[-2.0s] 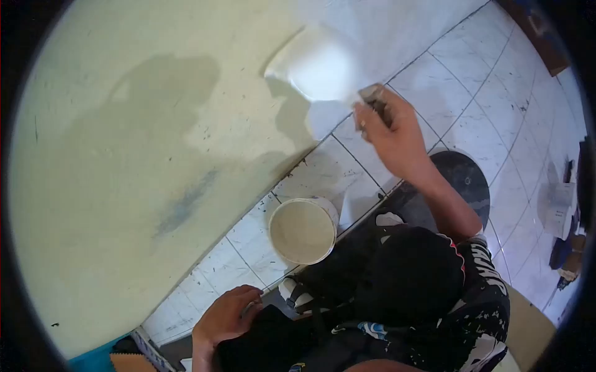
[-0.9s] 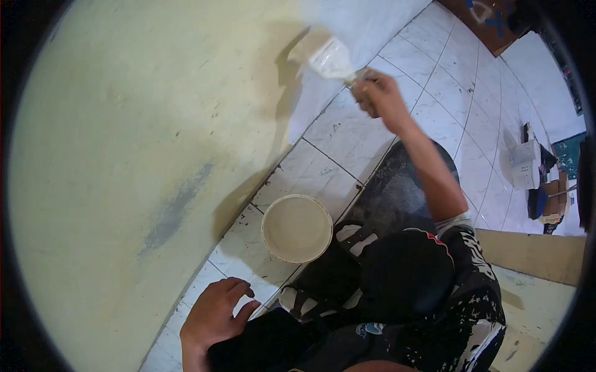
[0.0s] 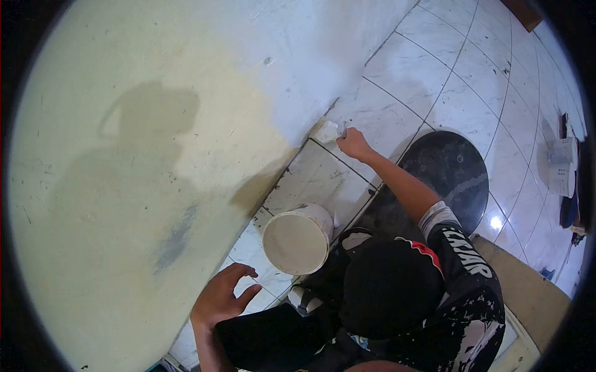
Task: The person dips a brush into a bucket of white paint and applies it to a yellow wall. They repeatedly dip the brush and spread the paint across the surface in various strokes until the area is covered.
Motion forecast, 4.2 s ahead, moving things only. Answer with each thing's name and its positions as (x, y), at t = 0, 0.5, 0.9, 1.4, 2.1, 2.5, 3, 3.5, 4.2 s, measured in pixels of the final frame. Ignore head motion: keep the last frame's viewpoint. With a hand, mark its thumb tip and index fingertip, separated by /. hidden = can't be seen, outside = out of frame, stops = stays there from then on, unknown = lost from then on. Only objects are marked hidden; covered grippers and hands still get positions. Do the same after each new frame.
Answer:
wide paintbrush with wooden handle: (329, 133) (324, 131) (317, 151) (292, 139) (280, 129) (253, 247) (291, 245) (291, 242) (290, 237)
left hand: (257, 289)/(253, 276) (246, 297)/(242, 283) (242, 305)/(237, 290) (241, 305)/(236, 292) (245, 307)/(240, 293) (256, 336)/(253, 321) (264, 361)/(263, 347) (264, 358)/(269, 342) (253, 360)/(251, 343)
right hand: (338, 140)/(346, 139) (338, 142)/(344, 150) (324, 160)/(331, 162) (313, 151)/(318, 161) (304, 140)/(312, 148) (270, 242)/(264, 229) (307, 246)/(293, 241) (312, 236)/(309, 230) (303, 251)/(299, 245)

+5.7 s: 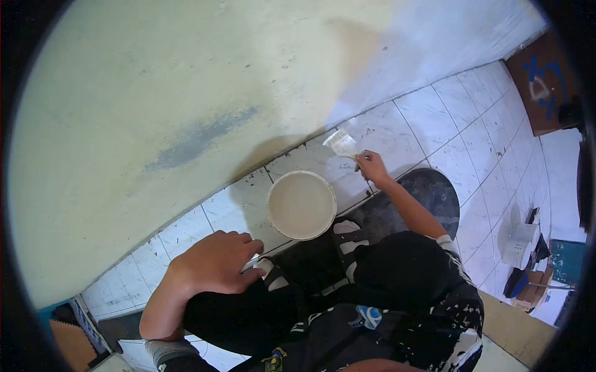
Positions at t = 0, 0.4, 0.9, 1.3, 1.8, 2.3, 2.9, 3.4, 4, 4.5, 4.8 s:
wide paintbrush with wooden handle: (346, 147) (342, 139) (356, 106) (357, 95) (341, 137) (374, 76) (347, 121) (361, 86) (355, 101) (371, 70) outside
left hand: (262, 276)/(256, 256) (261, 261)/(253, 244) (260, 260)/(253, 241) (258, 258)/(251, 241) (262, 256)/(253, 240) (263, 261)/(255, 242) stops
right hand: (356, 156)/(356, 162) (349, 147)/(350, 154) (368, 119)/(367, 126) (368, 110)/(366, 117) (348, 144)/(350, 152) (391, 92)/(389, 103) (355, 133)/(356, 142) (372, 102)/(373, 115) (363, 117)/(365, 126) (386, 88)/(387, 96) outside/(486, 19)

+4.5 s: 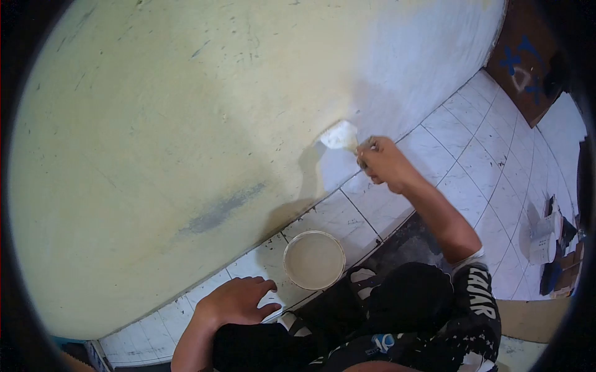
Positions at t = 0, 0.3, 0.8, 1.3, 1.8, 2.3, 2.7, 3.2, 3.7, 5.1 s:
wide paintbrush with wooden handle: (343, 138) (338, 31) (336, 156) (304, 231) (308, 261) (311, 263) (311, 257) (330, 244) (394, 8) (340, 109)
right hand: (357, 149)/(360, 155) (376, 58)/(382, 79) (348, 170)/(350, 177) (332, 222)/(325, 215) (326, 264)/(313, 259) (322, 263)/(319, 260) (322, 245)/(330, 245) (352, 233)/(351, 240) (439, 69)/(419, 28) (368, 139)/(360, 116)

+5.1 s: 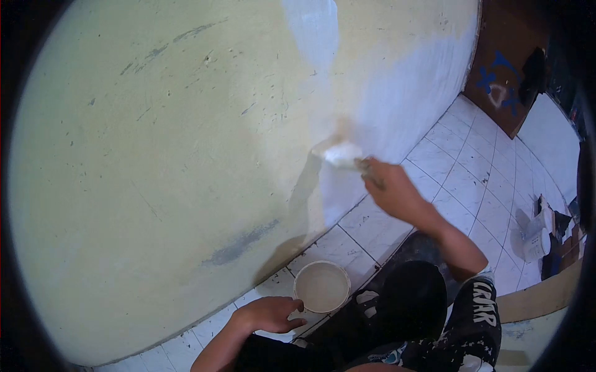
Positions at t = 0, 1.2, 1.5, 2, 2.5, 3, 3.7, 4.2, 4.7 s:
wide paintbrush with wooden handle: (346, 156) (335, 132) (338, 155) (341, 184) (315, 280) (312, 280) (312, 286) (327, 283) (318, 288)
left hand: (306, 322)/(299, 310) (306, 325)/(300, 313) (303, 320)/(297, 310) (300, 321)/(294, 310) (305, 350)/(296, 341) (296, 353)/(289, 344) (293, 349)/(286, 339) (301, 343)/(294, 332) (310, 336)/(302, 325)
right hand: (367, 177)/(360, 161) (358, 127)/(355, 120) (386, 47)/(380, 37) (352, 205)/(350, 192) (326, 276)/(326, 269) (327, 286)/(326, 283) (323, 283)/(320, 278) (341, 278)/(337, 270) (326, 285)/(333, 283)

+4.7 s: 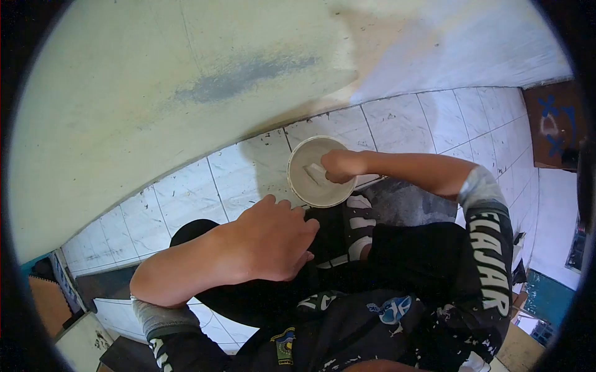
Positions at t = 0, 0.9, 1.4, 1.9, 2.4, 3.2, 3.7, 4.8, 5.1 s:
wide paintbrush with wooden handle: (319, 172) (335, 171) (357, 164) (430, 106) (458, 68) (413, 95) (503, 37) (496, 22) hidden
left hand: (305, 256)/(298, 231) (293, 257)/(286, 233) (307, 243)/(295, 220) (313, 234)/(302, 212) (316, 221)/(300, 201) (313, 218)/(298, 197) (313, 222)/(296, 199) (310, 239)/(300, 215) (305, 245)/(297, 218)
right hand: (330, 173)/(339, 174) (366, 181)/(353, 167) (380, 171)/(377, 172) (445, 129)/(436, 132) (469, 90)/(462, 97) (423, 112)/(416, 118) (518, 69)/(507, 74) (515, 52)/(498, 58) (540, 50)/(525, 52)

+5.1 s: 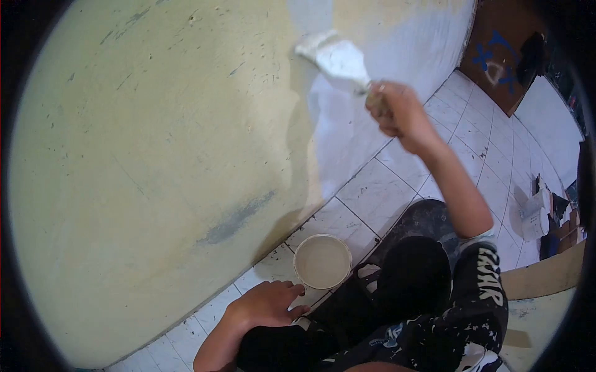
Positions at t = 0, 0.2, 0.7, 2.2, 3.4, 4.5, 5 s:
wide paintbrush with wooden handle: (343, 62) (337, 134) (349, 113) outside outside outside (369, 113)
left hand: (308, 308)/(300, 295) (305, 310)/(298, 297) (310, 305)/(300, 293) (310, 299)/(300, 288) (307, 301)/(297, 290) (311, 301)/(303, 289) (314, 297)/(305, 285)
right hand: (375, 84)/(368, 99) (353, 151)/(348, 160) (369, 123)/(363, 134) outside outside outside (388, 119)/(383, 126)

